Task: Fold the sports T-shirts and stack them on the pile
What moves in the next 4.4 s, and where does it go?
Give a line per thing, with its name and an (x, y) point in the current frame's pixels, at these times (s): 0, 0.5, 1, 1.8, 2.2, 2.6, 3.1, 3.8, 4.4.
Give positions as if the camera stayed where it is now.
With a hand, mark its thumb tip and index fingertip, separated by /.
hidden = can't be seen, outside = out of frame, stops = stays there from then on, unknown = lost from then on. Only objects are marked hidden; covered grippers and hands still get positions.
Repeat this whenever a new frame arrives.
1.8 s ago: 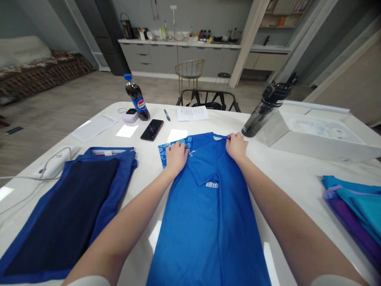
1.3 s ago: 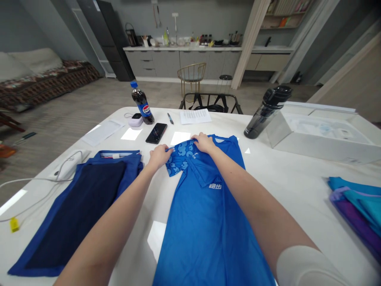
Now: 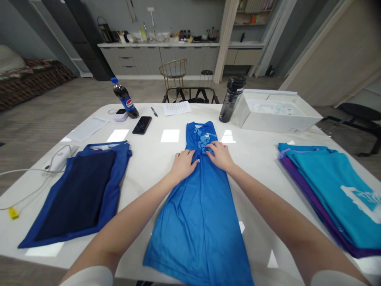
bright blue sports T-shirt: (201, 191) (203, 202) (204, 203) (207, 204) (210, 215) (210, 207) (210, 210) (207, 177) (204, 165)
left hand: (197, 160)/(195, 152) (183, 199)/(179, 197) (171, 228)/(166, 225) outside/(194, 276) outside (184, 279)/(200, 282) (182, 285)/outside (194, 166)/(191, 169) (192, 142)/(193, 143)
right hand: (207, 151)/(206, 147) (190, 182)/(184, 177) (183, 202)/(181, 199) (199, 229)/(195, 228) (209, 232)/(206, 233) (223, 255)/(216, 245) (245, 265)/(233, 272) (224, 168)/(225, 170) (221, 146)/(221, 148)

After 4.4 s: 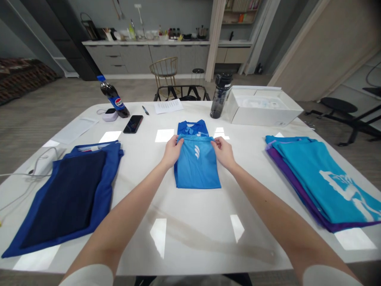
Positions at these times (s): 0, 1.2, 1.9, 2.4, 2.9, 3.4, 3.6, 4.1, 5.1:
bright blue sports T-shirt: (196, 159) (194, 142) (193, 141) (194, 147) (195, 156) (201, 212) (201, 210) (198, 208) (199, 197)
left hand: (184, 138)/(184, 139) (194, 135)/(192, 129) (193, 147)/(193, 140) (191, 164)/(189, 152) (172, 172)/(177, 170) (168, 221)/(165, 222) (169, 220)/(165, 224) (165, 223)/(164, 233) (189, 159)/(186, 155)
right hand: (212, 141)/(212, 142) (196, 135)/(196, 129) (195, 146)/(196, 140) (201, 160)/(203, 150) (214, 170)/(216, 172) (219, 206)/(225, 209) (216, 164)/(222, 155) (186, 156)/(186, 156) (212, 160)/(217, 162)

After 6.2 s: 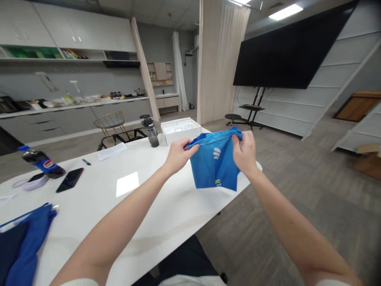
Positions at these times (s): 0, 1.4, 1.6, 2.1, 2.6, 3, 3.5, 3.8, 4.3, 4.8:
navy T-shirt with patterned shoulders: (9, 250) (9, 250) (9, 250) outside (3, 192) (149, 181) (134, 198) (123, 201) (116, 204) (107, 200)
left hand: (198, 145)/(194, 150) (114, 202)/(118, 197) (38, 228)/(41, 221) outside (94, 156)/(97, 159) (177, 194)/(177, 196) (151, 168)/(145, 166) (133, 164)/(134, 166) (111, 180)/(105, 174) (61, 196)/(59, 192)
right hand: (234, 135)/(232, 138) (137, 189)/(137, 188) (114, 196)/(117, 196) (111, 197)/(115, 196) (141, 172)/(143, 174) (170, 168)/(171, 169) (137, 206)/(140, 197) (141, 202)/(146, 202) (133, 191)/(135, 192) (115, 180)/(118, 179)

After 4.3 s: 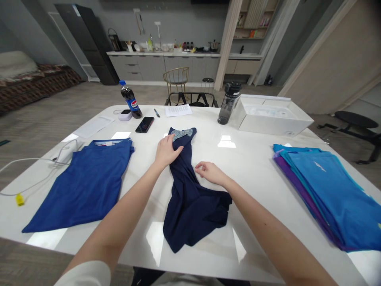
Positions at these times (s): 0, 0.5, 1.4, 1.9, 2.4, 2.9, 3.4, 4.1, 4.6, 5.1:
navy T-shirt with patterned shoulders: (188, 187) (184, 179) (198, 174) (198, 173) (198, 161) (196, 159) (198, 168) (198, 165) stops
left hand: (178, 146)/(174, 137) (140, 141)/(139, 136) (180, 150)/(177, 142) (181, 145)/(176, 138) (182, 134)/(182, 130) (213, 190)/(212, 172) (192, 209)/(192, 196) (194, 211)/(199, 194) (192, 198)/(191, 198) (195, 195)/(195, 193)
right hand: (196, 170)/(195, 171) (181, 148)/(183, 148) (246, 145)/(244, 146) (218, 147)/(220, 141) (218, 137)/(223, 132) (216, 179)/(221, 182) (216, 179)/(217, 182) (204, 209)/(209, 205) (220, 207)/(221, 209) (211, 204)/(213, 207)

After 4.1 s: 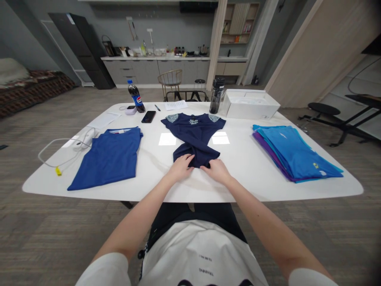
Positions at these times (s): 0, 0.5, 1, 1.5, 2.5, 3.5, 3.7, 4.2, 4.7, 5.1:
navy T-shirt with patterned shoulders: (195, 139) (197, 138) (197, 139) (197, 152) (197, 162) (200, 137) (199, 135) stops
left hand: (194, 167)/(197, 156) (192, 159)/(191, 160) (194, 158)/(194, 158) (160, 169)/(162, 166) (170, 144)/(168, 140) (188, 136)/(187, 130) (183, 155)/(186, 149) (183, 146)/(185, 141) (179, 138)/(179, 136) (183, 144)/(184, 142)
right hand: (202, 167)/(205, 166) (213, 163)/(214, 166) (206, 162)/(208, 166) (243, 174)/(243, 174) (225, 147)/(225, 147) (210, 131)/(211, 128) (206, 148)/(206, 147) (190, 148)/(192, 146) (207, 154)/(210, 151) (202, 155)/(202, 151)

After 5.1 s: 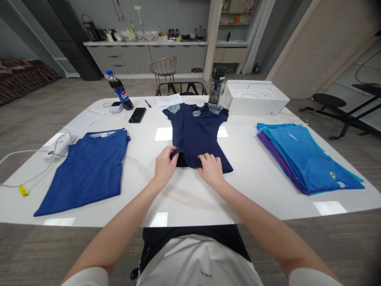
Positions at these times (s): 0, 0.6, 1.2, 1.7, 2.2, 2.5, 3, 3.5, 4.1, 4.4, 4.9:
navy T-shirt with patterned shoulders: (196, 137) (195, 138) (194, 148) (196, 163) (196, 163) (196, 163) (196, 163) (202, 160) (201, 156) (196, 156) (192, 166)
left hand: (176, 153)/(178, 151) (156, 164)/(162, 156) (149, 185)/(156, 184) (162, 196)/(163, 195) (194, 168)/(196, 154) (208, 153)/(209, 144) (218, 150)/(217, 139) (213, 116)/(214, 113) (212, 115)/(213, 113) (199, 103)/(199, 104) (192, 122)/(187, 121)
right hand: (200, 164)/(199, 159) (230, 166)/(227, 162) (242, 179)/(236, 180) (239, 185)/(240, 192) (224, 162)/(221, 153) (229, 129)/(233, 128) (231, 120)/(234, 122) (230, 122)/(231, 124) (227, 116)/(230, 120) (197, 104)/(199, 105) (198, 130)/(203, 129)

